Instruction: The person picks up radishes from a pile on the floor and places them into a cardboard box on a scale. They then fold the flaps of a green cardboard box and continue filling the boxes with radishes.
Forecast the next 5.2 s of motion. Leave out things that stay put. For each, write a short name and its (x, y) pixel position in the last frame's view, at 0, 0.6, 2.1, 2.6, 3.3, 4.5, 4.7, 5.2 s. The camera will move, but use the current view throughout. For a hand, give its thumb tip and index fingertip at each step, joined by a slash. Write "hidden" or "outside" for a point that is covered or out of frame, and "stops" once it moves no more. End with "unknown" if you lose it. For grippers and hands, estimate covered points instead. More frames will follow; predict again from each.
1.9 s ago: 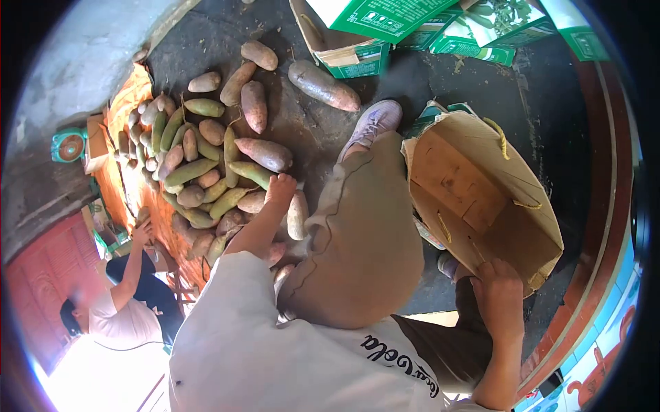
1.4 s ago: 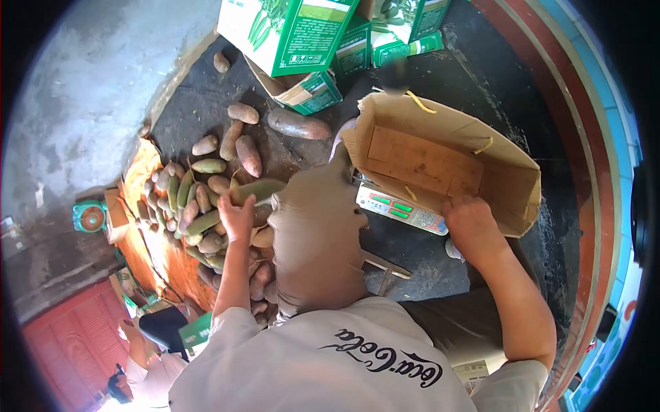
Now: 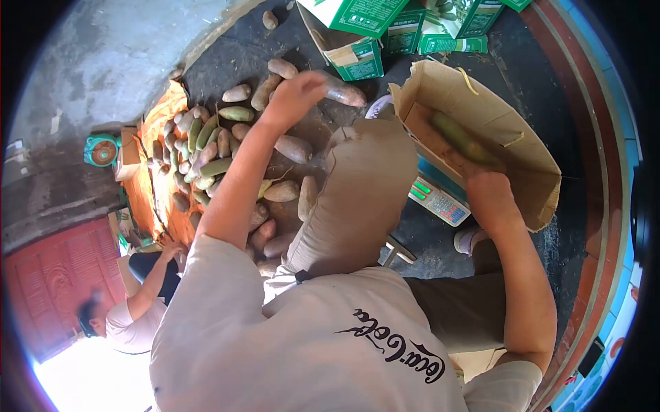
long brown radish: (307, 198) (310, 203) (340, 57) (480, 134) hidden (448, 158) stops
left hand: (325, 91)/(321, 83) (311, 195)/(305, 181) (312, 62)/(288, 50) (494, 123)/(480, 105) (284, 139)/(280, 137) (263, 156)/(260, 142) (264, 155)/(265, 146) (282, 175)/(276, 158)

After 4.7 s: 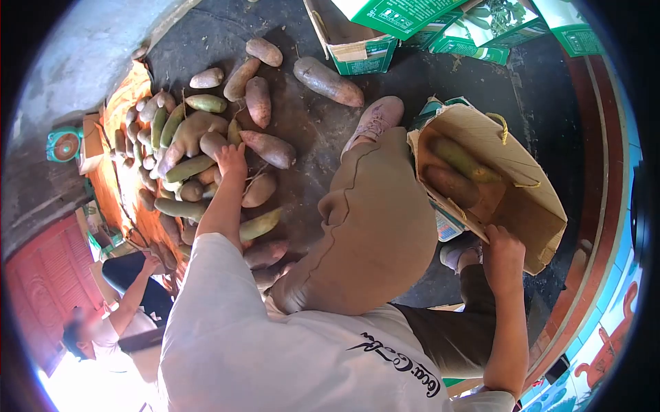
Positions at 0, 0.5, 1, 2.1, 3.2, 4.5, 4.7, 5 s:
short brown radish: (259, 190) (259, 190) (267, 182) (323, 109) hidden (494, 205) stops
left hand: (239, 158)/(240, 146) (261, 182)/(254, 163) (274, 186)/(266, 171) (316, 125)/(281, 93) (254, 203)/(246, 188) (278, 186)/(279, 175) (282, 193)/(285, 186) (278, 196)/(279, 188)

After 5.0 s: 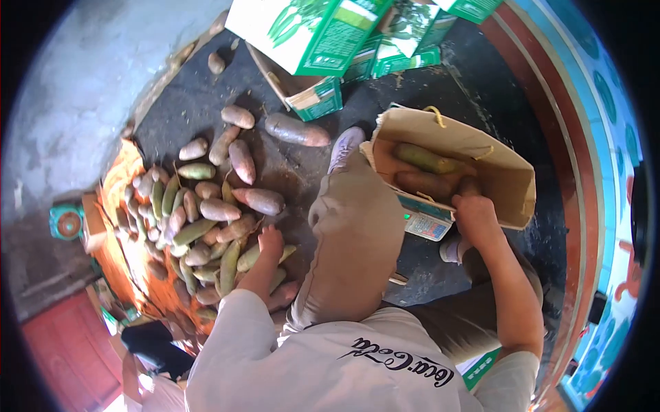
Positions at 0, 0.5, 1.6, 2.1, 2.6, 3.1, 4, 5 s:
thick green radish: (254, 256) (259, 229) (440, 175) (426, 175) (417, 170) (412, 164) (391, 159) (391, 159)
left hand: (277, 241)/(276, 234) (258, 228)/(239, 216) (459, 181)/(456, 147) (444, 197)/(445, 164) (442, 195)/(439, 163) (442, 191)/(439, 159) (452, 176)/(468, 147) (273, 265)/(266, 252)
right hand: (463, 213)/(459, 208) (458, 219)/(456, 216) (451, 226)/(447, 213) (450, 227)/(448, 215) (449, 226)/(445, 213) (448, 225)/(445, 212) (443, 227)/(441, 210) (463, 216)/(460, 211)

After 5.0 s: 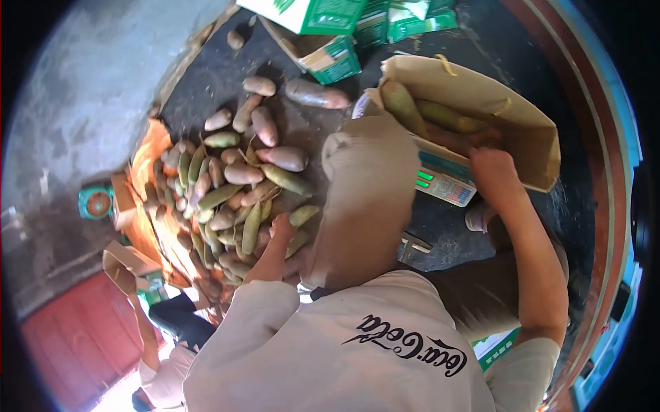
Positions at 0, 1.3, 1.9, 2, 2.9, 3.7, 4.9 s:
thick green radish: (403, 108) (403, 108) (403, 108) (403, 108) (416, 121) (411, 100) (411, 100)
plump green radish with thin root: (287, 179) (291, 178) (319, 61) (387, 63) (464, 116) stops
left hand: (294, 227)/(288, 213) (308, 173)/(312, 176) (313, 107)/(300, 69) (373, 101)/(370, 57) (395, 106)/(407, 94) (441, 62)/(441, 36) (308, 222)/(305, 219)
right hand: (481, 168)/(477, 163) (479, 170)/(476, 162) (472, 175)/(470, 171) (471, 176)/(469, 171) (469, 180)/(466, 171) (472, 174)/(471, 173) (463, 167)/(469, 161)

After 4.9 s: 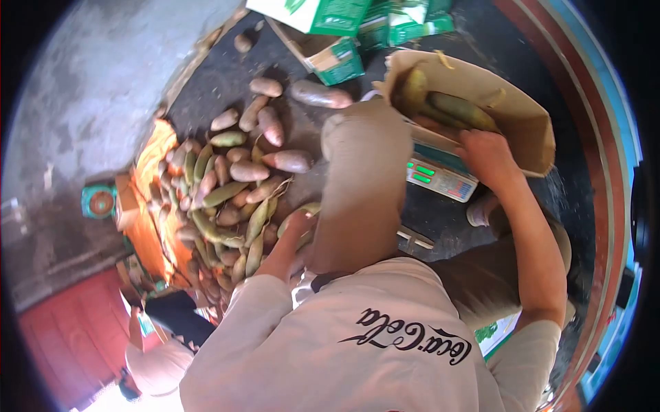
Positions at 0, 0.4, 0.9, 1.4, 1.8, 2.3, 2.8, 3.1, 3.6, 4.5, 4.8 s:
slender green radish: (257, 221) (257, 221) (255, 224) (265, 205) (263, 132) (422, 45) (445, 127) stops
left hand: (312, 218)/(309, 216) (292, 207)/(285, 193) (279, 205)/(276, 201) (270, 201)/(262, 200) (201, 137)/(216, 147) outside (400, 29)/(405, 32) (300, 124)/(300, 124) (303, 210)/(301, 210) (266, 199)/(250, 186) (265, 203)/(255, 195)
right hand: (462, 151)/(467, 146) (462, 154)/(469, 145) (461, 156)/(467, 147) (459, 155)/(465, 146) (471, 150)/(479, 145) (516, 136)/(518, 137) (521, 137)/(526, 139) (505, 141)/(511, 142) (474, 150)/(482, 144) (466, 157)/(471, 150) (464, 158)/(469, 151)

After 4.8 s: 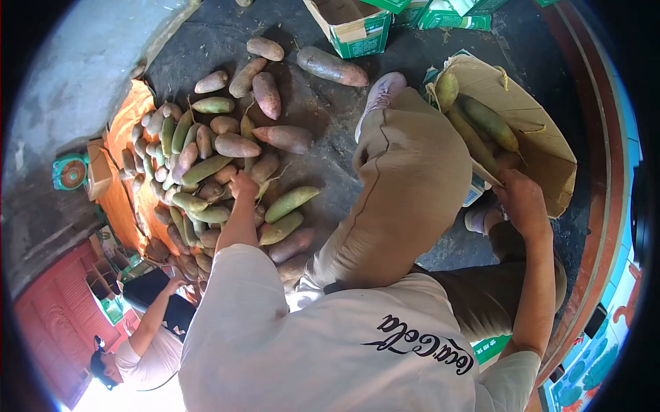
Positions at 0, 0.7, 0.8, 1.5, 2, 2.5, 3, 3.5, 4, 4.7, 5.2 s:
tapered reddish-brown radish: (262, 169) (285, 140) (293, 109) (515, 136) (540, 161) (516, 167) (514, 166) (508, 159) (504, 152) stops
left hand: (254, 185)/(243, 174) (273, 155)/(275, 158) (273, 133)/(276, 134) (545, 161)/(530, 128) (548, 124)/(549, 107) (529, 114)/(527, 99) (526, 110)/(524, 100) (475, 61)/(463, 50) (276, 159)/(274, 159) (314, 189)/(307, 173) (280, 194)/(278, 178)
right hand: (498, 190)/(504, 184) (509, 197)/(514, 191) (515, 195)/(516, 190) (557, 205)/(560, 203) (556, 207)/(559, 200) (554, 199)/(555, 197) (553, 200)/(554, 200) (536, 203)/(537, 201) (516, 202)/(522, 196) (511, 193)/(519, 192) (508, 186)/(514, 181)

